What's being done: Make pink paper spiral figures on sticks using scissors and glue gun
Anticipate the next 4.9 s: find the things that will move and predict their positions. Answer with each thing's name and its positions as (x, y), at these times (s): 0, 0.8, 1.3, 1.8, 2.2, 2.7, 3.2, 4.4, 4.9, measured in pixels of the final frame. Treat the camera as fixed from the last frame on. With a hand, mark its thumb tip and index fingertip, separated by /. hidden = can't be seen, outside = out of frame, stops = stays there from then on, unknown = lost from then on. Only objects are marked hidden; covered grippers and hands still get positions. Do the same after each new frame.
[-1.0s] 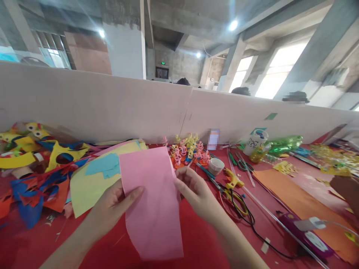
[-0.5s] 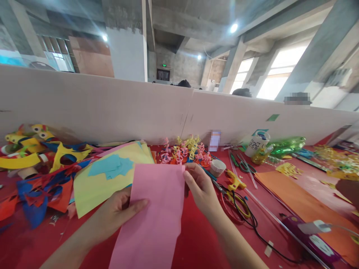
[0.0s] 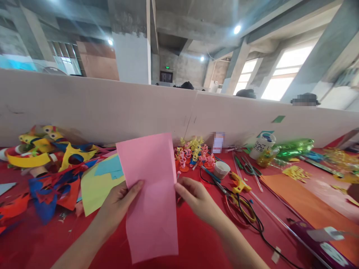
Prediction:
pink paper sheet: (150, 196) (138, 187) (127, 176) (128, 179) (130, 182) (128, 180) (94, 160) (110, 158) (108, 157)
red and yellow handled scissors: (231, 199) (231, 199) (231, 199) (228, 195) (226, 195) (208, 197) (155, 205) (160, 205) (160, 205)
left hand: (145, 182)/(150, 184) (128, 174)/(130, 174) (120, 170)/(120, 167) (120, 168)/(121, 162) (120, 167)/(121, 163) (118, 163)/(119, 159) (80, 148)/(82, 146) (96, 151)/(99, 149) (95, 151)/(99, 149)
right hand: (178, 179)/(177, 193) (167, 189)/(173, 198) (186, 187)/(191, 201) (237, 206)/(237, 203) (231, 203)/(234, 206) unknown

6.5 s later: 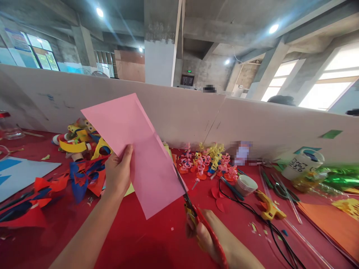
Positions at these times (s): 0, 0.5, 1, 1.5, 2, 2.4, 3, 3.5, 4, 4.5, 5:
pink paper sheet: (136, 153) (140, 154) (144, 156) (143, 156) (154, 163) (154, 162) (155, 163) (163, 166) (160, 166) (161, 172) (165, 179)
red and yellow handled scissors: (192, 209) (195, 211) (195, 209) (194, 210) (198, 212) (199, 212) (199, 211) (204, 209) (203, 209) (203, 209) (206, 208)
right hand: (199, 227)/(194, 239) (203, 229)/(197, 234) (201, 228)/(201, 234) (199, 224)/(202, 230) (203, 228)/(196, 234) (203, 225)/(199, 233) (203, 226)/(196, 234) (207, 219)/(194, 227) (203, 219)/(190, 227) (208, 224)/(193, 227) (211, 221)/(194, 226)

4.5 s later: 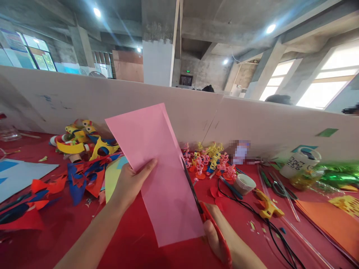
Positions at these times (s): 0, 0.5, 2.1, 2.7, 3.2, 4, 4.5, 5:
pink paper sheet: (159, 172) (164, 179) (169, 187) (164, 187) (173, 195) (169, 194) (172, 193) (172, 196)
left hand: (155, 161)/(154, 154) (159, 164)/(159, 157) (167, 171)/(167, 164) (154, 162)/(159, 160) (165, 174)/(167, 167) (158, 166)/(162, 164) (164, 173)/(167, 174) (162, 173)/(166, 173)

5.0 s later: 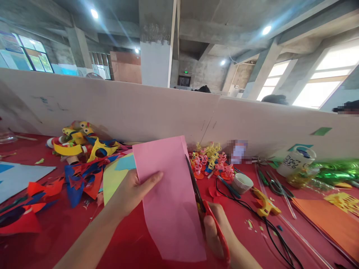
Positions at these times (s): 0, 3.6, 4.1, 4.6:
pink paper sheet: (169, 196) hidden (126, 197) (126, 197)
red and yellow handled scissors: (203, 207) (166, 254) (245, 260) hidden
thin pink paper strip: hidden (170, 204) (170, 204) (166, 210)
right hand: (205, 217)/(202, 226) outside outside unknown

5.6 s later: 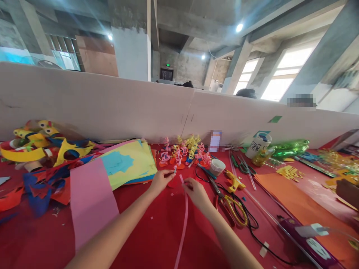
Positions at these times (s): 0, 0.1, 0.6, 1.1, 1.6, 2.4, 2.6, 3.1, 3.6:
yellow glue gun: (234, 182) (234, 182) (233, 180) (224, 173) (211, 163) (174, 187) stops
thin pink paper strip: (186, 217) (193, 219) (189, 226) stops
small stick with pink tip and red base: (174, 173) (173, 176) (140, 169) (149, 172) (156, 184) stops
left hand: (176, 174)/(177, 173) (174, 175)/(175, 175) (142, 166)/(142, 166) (150, 170)/(151, 169) (157, 183)/(160, 185) stops
right hand: (184, 184)/(181, 184) (184, 187)/(182, 189) (229, 177)/(234, 184) unknown

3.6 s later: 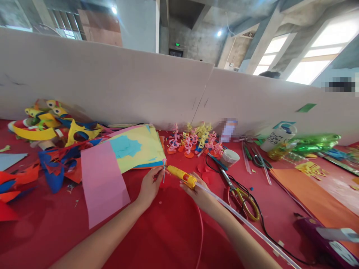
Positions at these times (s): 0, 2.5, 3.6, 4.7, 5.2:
yellow glue gun: (183, 176) (242, 179) stops
thin pink paper strip: (201, 222) (201, 222) (198, 217) (195, 212) (197, 226)
left hand: (164, 171)/(167, 173) (165, 171)/(166, 170) (168, 172)/(171, 172) (168, 173)/(172, 173) (168, 174)/(170, 180)
right hand: (180, 184)/(181, 184) (243, 180)/(249, 187) (174, 169)/(168, 166) (171, 168)/(168, 167) (166, 170)/(168, 169)

